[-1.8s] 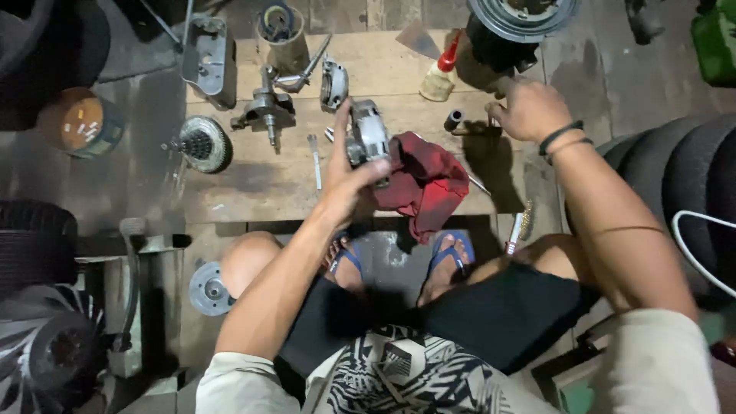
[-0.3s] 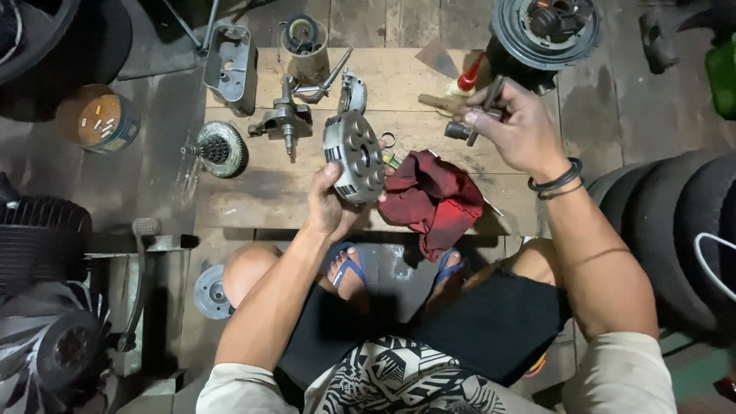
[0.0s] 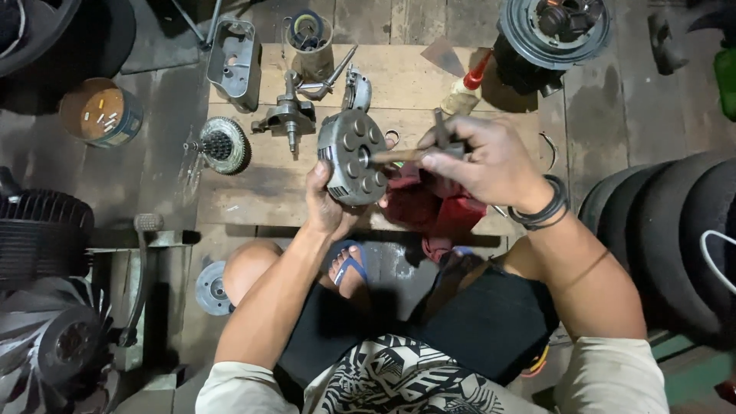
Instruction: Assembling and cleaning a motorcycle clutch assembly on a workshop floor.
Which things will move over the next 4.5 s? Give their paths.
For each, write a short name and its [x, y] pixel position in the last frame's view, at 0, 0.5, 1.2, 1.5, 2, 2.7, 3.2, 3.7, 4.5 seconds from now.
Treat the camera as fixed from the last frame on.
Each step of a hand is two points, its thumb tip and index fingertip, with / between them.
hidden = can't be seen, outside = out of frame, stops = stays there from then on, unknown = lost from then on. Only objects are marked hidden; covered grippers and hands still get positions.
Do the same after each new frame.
round metal clutch assembly: [353, 159] [373, 165] [305, 153] [307, 151] [304, 150] [305, 154] [313, 144] [323, 145] [335, 146]
threaded shaft tool with crossbar: [423, 154] [418, 160] [398, 119] [392, 108] [391, 106] [389, 104] [408, 111] [421, 95] [399, 119]
small metal ring washer: [392, 138] hidden hidden hidden hidden hidden [402, 114] [424, 95] [414, 114]
left hand: [322, 156]/[367, 129] [356, 181]/[385, 156] [277, 148]/[321, 138] [278, 144]/[325, 133] [280, 146]/[318, 138] [283, 146]/[318, 139] [289, 133]/[331, 130] [303, 138]/[332, 131] [313, 147]/[349, 127]
right hand: [425, 163]/[437, 153] [411, 168]/[412, 155] [395, 127]/[400, 119] [388, 130]/[393, 120] [389, 127]/[388, 129] [393, 127]/[393, 123] [410, 125]/[407, 104] [434, 91]/[421, 78] [420, 99]/[413, 96]

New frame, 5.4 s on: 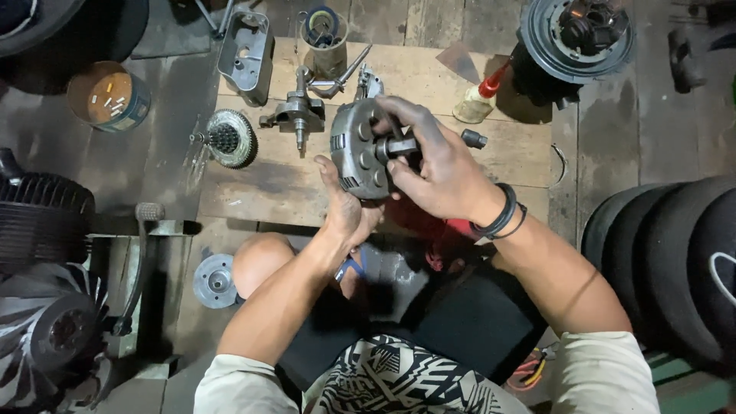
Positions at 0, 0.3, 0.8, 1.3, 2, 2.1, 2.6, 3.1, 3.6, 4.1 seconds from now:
left hand: [313, 158]/[380, 150] [310, 160]/[379, 145] [314, 149]/[381, 143] [316, 155]/[380, 151] [319, 154]/[373, 140] [327, 149]/[374, 133] [332, 156]/[381, 146] [325, 148]/[382, 138] [340, 144]/[381, 131] [361, 157]/[378, 145]
right hand: [390, 162]/[382, 101] [390, 159]/[399, 110] [388, 165]/[388, 132] [393, 157]/[391, 127] [389, 153]/[392, 137] [386, 163]/[393, 135] [391, 161]/[400, 141] [393, 161]/[399, 143] [392, 168]/[400, 130] [394, 167]/[406, 129]

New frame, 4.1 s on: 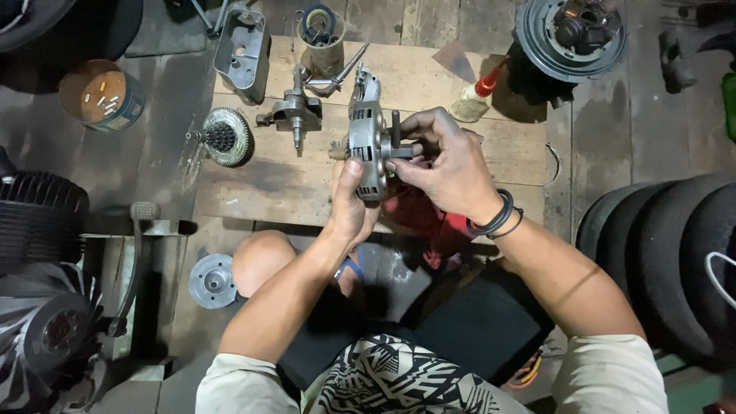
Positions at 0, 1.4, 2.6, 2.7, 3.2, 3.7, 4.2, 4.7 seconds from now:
round metal clutch assembly: [367, 151] [558, 152] [503, 158] stops
threaded shaft tool with crossbar: [400, 151] [563, 149] hidden hidden hidden hidden hidden hidden
dark cylindrical metal socket: hidden [490, 139] [508, 137] [505, 140] [520, 144] [516, 142] [517, 147] [522, 150]
left hand: [360, 154]/[376, 142] [494, 112]/[489, 113] [508, 151]/[508, 134] [504, 160]/[504, 143] [543, 157]/[511, 124] [526, 152]/[512, 133] [538, 150]/[491, 144] [495, 174]/[552, 139]
right hand: [392, 164]/[405, 126] [601, 154]/[554, 149] [533, 153]/[501, 154] [536, 149]/[502, 153] [535, 158]/[506, 158] stops

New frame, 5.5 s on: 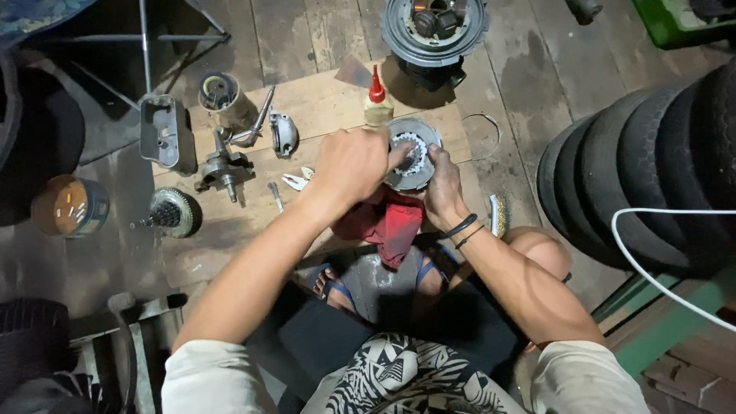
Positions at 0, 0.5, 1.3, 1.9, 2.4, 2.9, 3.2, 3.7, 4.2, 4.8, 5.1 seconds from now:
round metal clutch assembly: [411, 154] [410, 152] [407, 153] [401, 153] [382, 162] stops
dark cylindrical metal socket: [397, 152] [395, 150] [393, 154] [383, 158] [355, 169] [359, 167] [358, 171] [366, 175] [365, 169] stops
left hand: [409, 153]/[380, 153] [402, 174]/[386, 116] [390, 174]/[396, 142] [375, 174]/[382, 146] [363, 189]/[363, 131] [379, 173]/[342, 161] [386, 187]/[348, 149] [363, 193]/[373, 162] [375, 176]/[353, 168] [372, 181]/[356, 170] [363, 177]/[361, 177]
right hand: [437, 147]/[426, 153] [434, 144]/[422, 152] [429, 143]/[419, 150] [424, 143]/[414, 149] [406, 147]/[396, 152] [402, 154]/[391, 152] [401, 153]/[388, 151] [403, 155]/[391, 155] [401, 153]/[389, 151] [395, 159]/[389, 167] [404, 156]/[394, 161]

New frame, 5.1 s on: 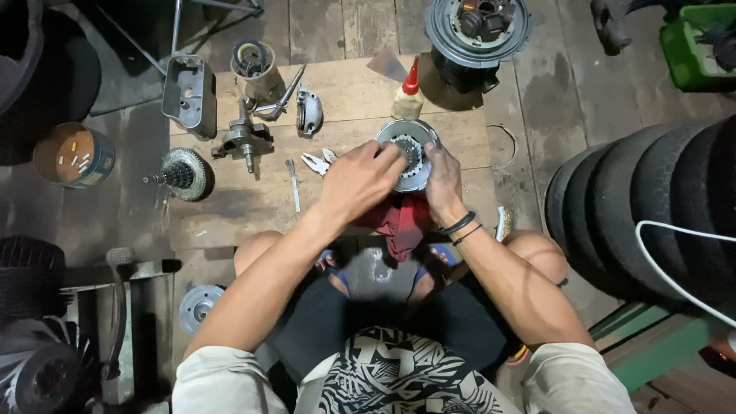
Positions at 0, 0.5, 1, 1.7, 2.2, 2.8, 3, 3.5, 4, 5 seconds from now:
round metal clutch assembly: [408, 155] [410, 147] [411, 144] [342, 159] [350, 159] [344, 155] [343, 147] [387, 143] [395, 148] [424, 154]
threaded shaft tool with crossbar: hidden hidden hidden [357, 160] [365, 160] [371, 159] [370, 145] hidden hidden hidden
dark cylindrical metal socket: [390, 155] [382, 155] [383, 156] hidden hidden [303, 153] [302, 154] [394, 145] [425, 145] [461, 145]
red cloth rag: [394, 221] [394, 221] [394, 221] [394, 221] [394, 221] [394, 221] [394, 221] [394, 221] [388, 212] [364, 185]
left hand: [391, 162]/[389, 163] [396, 159]/[382, 162] [396, 174]/[382, 148] [293, 149]/[343, 135] [303, 151]/[347, 135] [303, 148]/[342, 134] [337, 122]/[331, 135] [396, 170]/[353, 108] [360, 157]/[364, 150] [313, 160]/[344, 150]
right hand: [431, 150]/[418, 154] [420, 152]/[426, 136] [424, 144]/[430, 130] [358, 172]/[359, 139] [358, 169]/[360, 137] [392, 145]/[395, 126] [365, 173]/[374, 128] [411, 125]/[393, 125] [428, 118]/[400, 131] [448, 128]/[424, 132]

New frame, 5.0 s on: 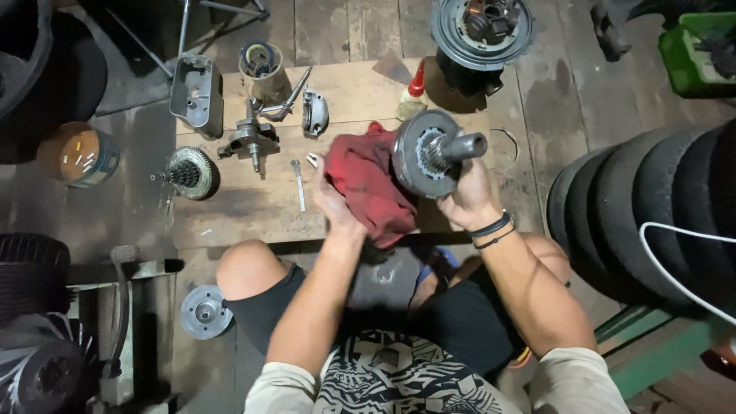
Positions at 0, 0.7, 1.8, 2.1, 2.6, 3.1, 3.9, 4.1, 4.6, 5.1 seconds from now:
round metal clutch assembly: [429, 154] [375, 181] [344, 173] [345, 172] [340, 172] [367, 180] [372, 184] [392, 176] [392, 184] [391, 192]
dark cylindrical metal socket: [465, 146] [394, 185] [338, 169] [342, 164] [340, 163] [377, 176] hidden hidden hidden hidden
red cloth rag: [370, 184] [387, 227] [381, 206] [380, 206] [381, 198] [363, 220] [340, 202] [353, 208] [353, 185] [351, 194]
left hand: [320, 159]/[350, 150] [323, 162]/[375, 150] [297, 188]/[333, 176] [296, 188]/[331, 176] [322, 162]/[358, 150] [332, 172]/[358, 156] [318, 204]/[332, 154] [322, 184]/[354, 170] [375, 169]/[372, 178] [371, 190]/[360, 185]
right hand: [452, 129]/[429, 133] [389, 144]/[386, 117] [555, 103]/[545, 133] [463, 193]/[457, 162] [491, 122]/[502, 112] [404, 195]/[401, 178] [416, 151]/[422, 162] [446, 139]/[444, 155] [440, 153]/[441, 168] [427, 155]/[430, 172]

